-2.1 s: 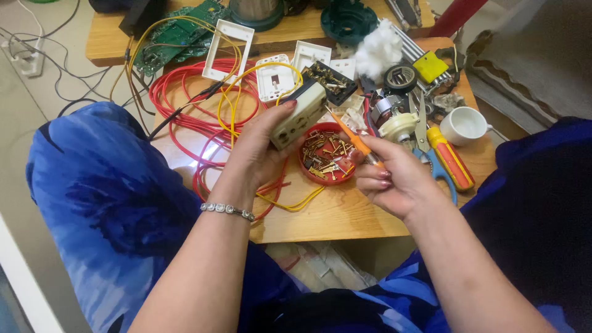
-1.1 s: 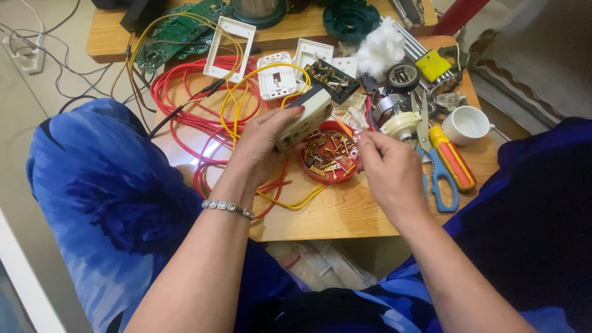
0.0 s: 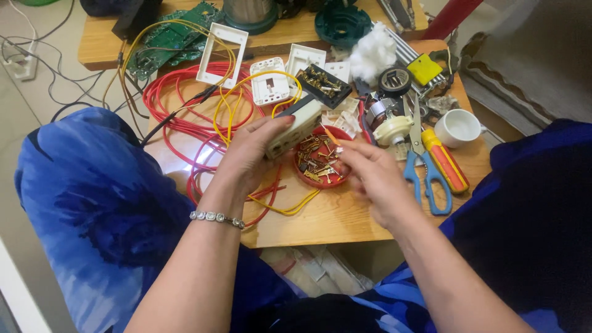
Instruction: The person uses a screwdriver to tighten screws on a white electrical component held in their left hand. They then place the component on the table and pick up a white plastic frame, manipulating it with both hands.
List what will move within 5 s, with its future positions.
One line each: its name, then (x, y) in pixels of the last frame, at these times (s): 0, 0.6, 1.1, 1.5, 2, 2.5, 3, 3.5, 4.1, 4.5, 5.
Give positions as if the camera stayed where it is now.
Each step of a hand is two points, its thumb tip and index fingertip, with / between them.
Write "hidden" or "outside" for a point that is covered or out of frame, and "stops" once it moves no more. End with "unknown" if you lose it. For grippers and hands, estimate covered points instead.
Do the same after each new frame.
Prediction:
right hand: (340, 151)/(334, 141) (338, 161)/(330, 140) (337, 158)/(330, 137) (332, 160)/(330, 138) (336, 153)/(328, 141) (340, 151)/(332, 140) (340, 158)/(334, 141) (337, 152)/(332, 150) (337, 150)/(325, 145) (333, 166)/(322, 140) (333, 159)/(326, 146)

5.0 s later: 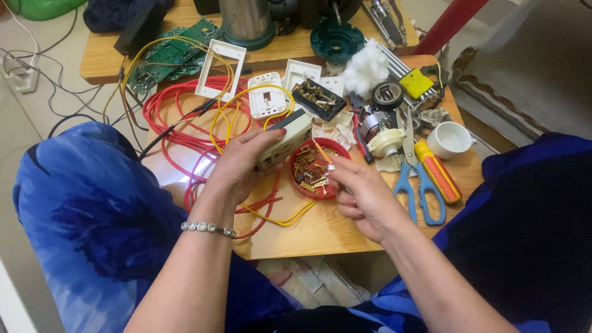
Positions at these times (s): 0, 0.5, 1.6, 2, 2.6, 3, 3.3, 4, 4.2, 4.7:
small orange screwdriver: (328, 160) (327, 164) (330, 163) (326, 163) (333, 169) (332, 161) (334, 171) (333, 161) (332, 166) (335, 166)
right hand: (329, 170)/(323, 156) (331, 167)/(323, 159) (328, 175)/(325, 155) (330, 166)/(326, 166) (332, 163)/(324, 165) (332, 170)/(330, 152) (333, 165)/(326, 163) (334, 174)/(331, 149) (332, 165)/(326, 165) (340, 165)/(331, 162)

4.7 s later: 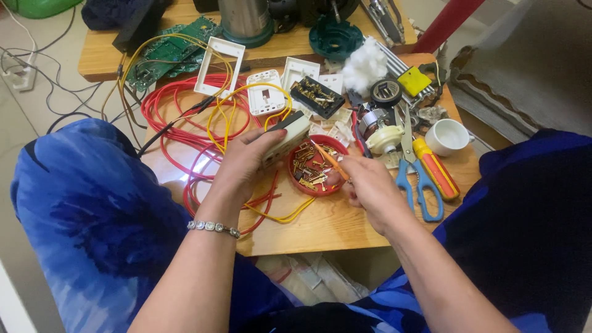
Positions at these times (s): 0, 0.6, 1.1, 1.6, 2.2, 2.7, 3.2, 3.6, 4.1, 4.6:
white socket box with black back: (284, 138) (283, 136) (284, 136) (285, 136) (286, 138) (287, 139) (287, 138) (288, 139) (288, 139) (295, 143)
small orange screwdriver: (334, 164) (333, 158) (333, 159) (334, 160) (336, 164) (334, 164) (331, 160) (331, 162) (333, 164) (347, 150)
left hand: (287, 132)/(279, 128) (287, 130)/(278, 127) (287, 130)/(278, 126) (287, 130)/(278, 127) (289, 131)/(281, 128) (289, 132)/(280, 129) (291, 132)/(283, 129) (292, 132)/(283, 129) (291, 132)/(282, 130) (296, 137)/(290, 133)
right hand: (339, 162)/(330, 160) (335, 169)/(333, 152) (331, 172)/(333, 158) (332, 171)/(333, 159) (340, 161)/(330, 167) (339, 165)/(330, 169) (337, 169)/(328, 167) (336, 162)/(332, 164) (331, 175)/(334, 164) (339, 161)/(333, 157)

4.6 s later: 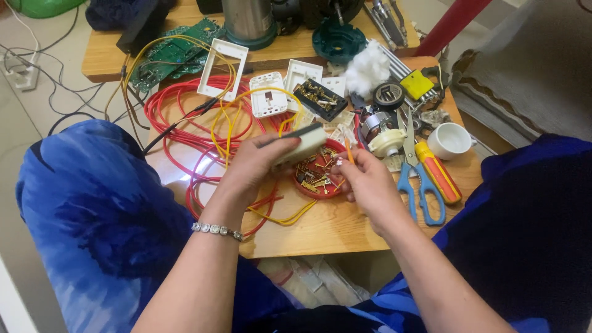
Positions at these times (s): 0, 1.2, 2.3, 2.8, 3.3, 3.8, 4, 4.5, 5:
white socket box with black back: (298, 145) (289, 134) (287, 122) stops
small orange screwdriver: (350, 153) (353, 157) (304, 166) (304, 168) (304, 168) (301, 170) (304, 166) stops
left hand: (299, 139)/(293, 135) (288, 123)/(284, 120) (268, 109)/(275, 117) (273, 113)/(276, 115) (277, 115)/(277, 116) (271, 116)/(276, 120) stops
right hand: (342, 163)/(336, 159) (334, 169)/(334, 152) (312, 175)/(306, 161) (314, 179)/(306, 164) (312, 176)/(303, 162) (311, 178)/(302, 163) (313, 172)/(305, 160) stops

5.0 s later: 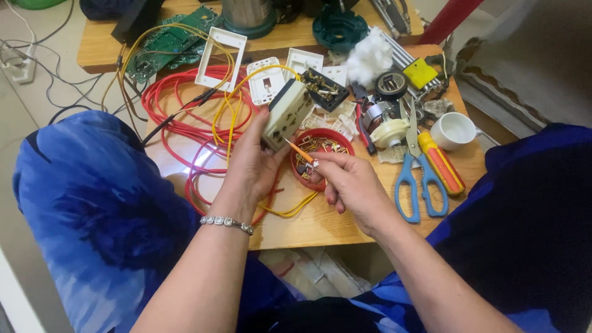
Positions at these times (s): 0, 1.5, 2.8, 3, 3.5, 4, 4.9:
white socket box with black back: (287, 114) (294, 119) stops
small orange screwdriver: (307, 157) (313, 156) (315, 160) (312, 157) (314, 162) (310, 160) (323, 178)
left hand: (268, 106)/(272, 112) (280, 114)/(280, 116) (284, 119)/(284, 123) (284, 114)/(283, 118) (293, 118)/(289, 120) (287, 118)/(283, 119) (289, 116)/(286, 115)

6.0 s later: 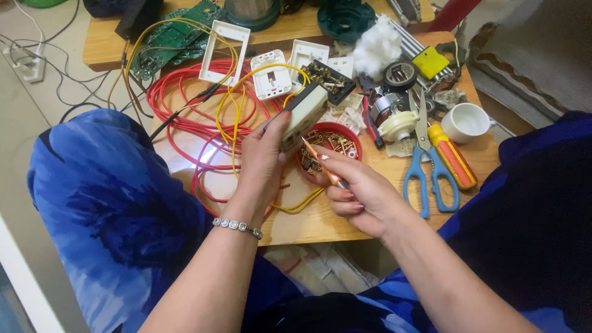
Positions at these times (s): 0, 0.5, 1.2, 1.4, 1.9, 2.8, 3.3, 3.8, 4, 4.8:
small orange screwdriver: (323, 164) (322, 159) (323, 158) (320, 157) (323, 158) (324, 152) (323, 157) (325, 165) (323, 157) (327, 152)
right hand: (319, 158)/(313, 147) (321, 169)/(314, 143) (327, 170)/(316, 147) (317, 166)/(314, 148) (329, 169)/(318, 149) (329, 164)/(322, 148) (326, 165)/(322, 156) (322, 162)/(317, 146) (325, 169)/(317, 149) (334, 165)/(325, 147)

